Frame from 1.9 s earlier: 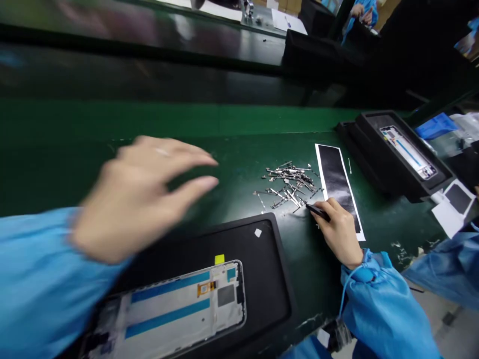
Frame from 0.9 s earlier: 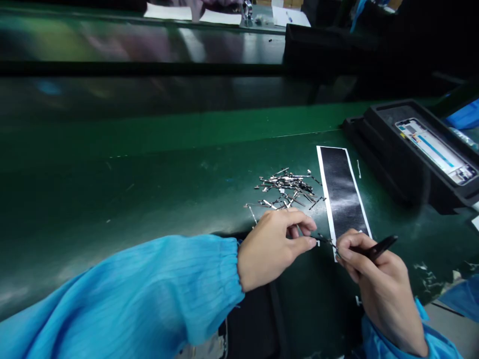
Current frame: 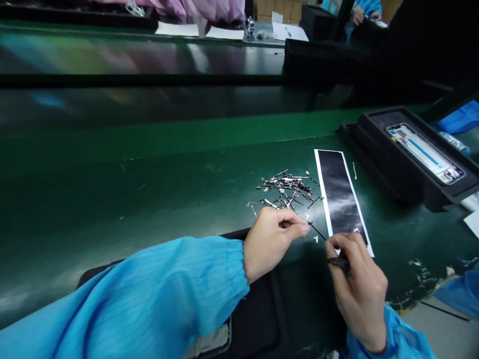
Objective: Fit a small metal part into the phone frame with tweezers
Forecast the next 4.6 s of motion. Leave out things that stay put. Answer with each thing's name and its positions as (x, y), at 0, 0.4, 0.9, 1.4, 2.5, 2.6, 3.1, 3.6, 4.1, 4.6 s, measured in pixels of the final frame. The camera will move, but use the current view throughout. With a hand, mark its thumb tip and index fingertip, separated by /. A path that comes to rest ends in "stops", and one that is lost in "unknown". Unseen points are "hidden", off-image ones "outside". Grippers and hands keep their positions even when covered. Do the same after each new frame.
black tweezers: (338, 262) (346, 271) (287, 297) (244, 300) outside outside outside outside outside outside
thin black and silver metal strip: (318, 231) (305, 252) (243, 287) (202, 295) hidden hidden hidden hidden hidden hidden
left hand: (307, 225)/(309, 234) (297, 229)/(303, 235) (235, 286)/(231, 308) (183, 288)/(183, 310) (178, 284)/(190, 296) (177, 284)/(191, 295) (177, 284)/(188, 301) (176, 286)/(188, 303) (172, 290)/(190, 304) (173, 290)/(190, 303)
right hand: (334, 250)/(327, 253) (323, 262)/(325, 277) (257, 289)/(251, 295) (218, 295)/(216, 304) (217, 344)/(204, 318) (218, 343)/(204, 318) (233, 346)/(206, 320) (218, 346)/(202, 320) (229, 351)/(195, 318) (231, 355)/(207, 334)

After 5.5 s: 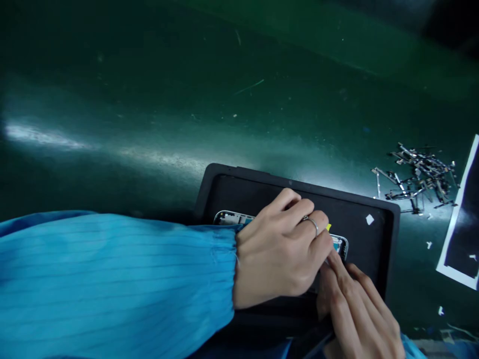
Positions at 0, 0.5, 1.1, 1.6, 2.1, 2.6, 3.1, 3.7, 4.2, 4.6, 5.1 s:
black tweezers: (320, 344) (324, 348) (333, 355) (322, 351) (323, 356) (323, 354) (313, 343) (314, 346) (312, 339) (317, 346) (317, 348)
left hand: (324, 234)/(316, 243) (312, 230)/(311, 248) (324, 235)/(312, 253) (324, 238)/(322, 257) (322, 233)/(318, 252) (323, 231)/(318, 250) (316, 232)/(319, 251) (322, 232)/(323, 246) (329, 230)/(324, 245) (325, 228)/(321, 245) (327, 232)/(321, 248)
right hand: (331, 290)/(316, 270) (332, 292)/(317, 269) (342, 305)/(320, 274) (344, 310)/(320, 266) (332, 302)/(315, 272) (330, 301)/(314, 272) (340, 307)/(314, 268) (334, 306)/(317, 269) (334, 303)/(319, 268) (344, 307)/(318, 267) (337, 304)/(315, 268)

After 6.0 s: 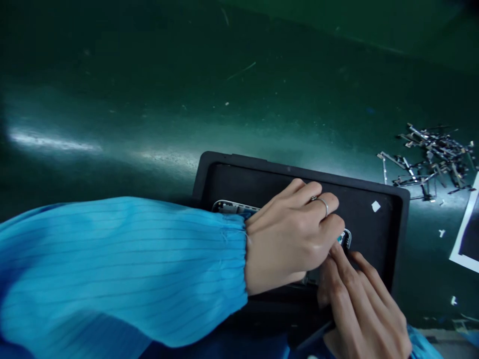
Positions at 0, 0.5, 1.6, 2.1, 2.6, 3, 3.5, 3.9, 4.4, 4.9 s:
black tweezers: (316, 334) (316, 331) hidden hidden (299, 283) (310, 311) (312, 317) (315, 318) (321, 317) (317, 320)
left hand: (325, 224)/(322, 237) (328, 224)/(322, 240) (328, 208)/(314, 214) unknown
right hand: (353, 297)/(320, 260) (336, 289)/(318, 258) unknown

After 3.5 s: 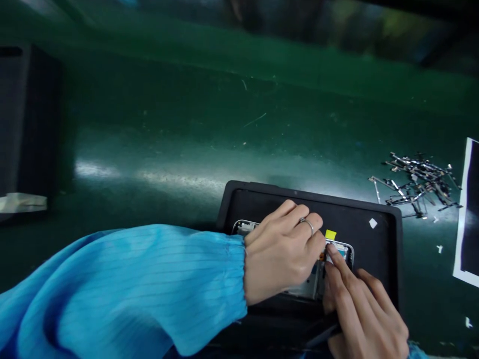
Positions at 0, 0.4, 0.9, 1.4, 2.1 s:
black tweezers: (323, 335) (327, 336) (332, 334) (328, 335) (310, 334)
left hand: (319, 234)/(311, 248) (313, 234)/(308, 248) (303, 232)/(300, 244) (306, 227)/(295, 247) (302, 226)/(298, 244)
right hand: (344, 299)/(324, 266) (335, 291)/(324, 265) (343, 295)/(321, 260) (331, 294)/(319, 257) (325, 288)/(309, 261)

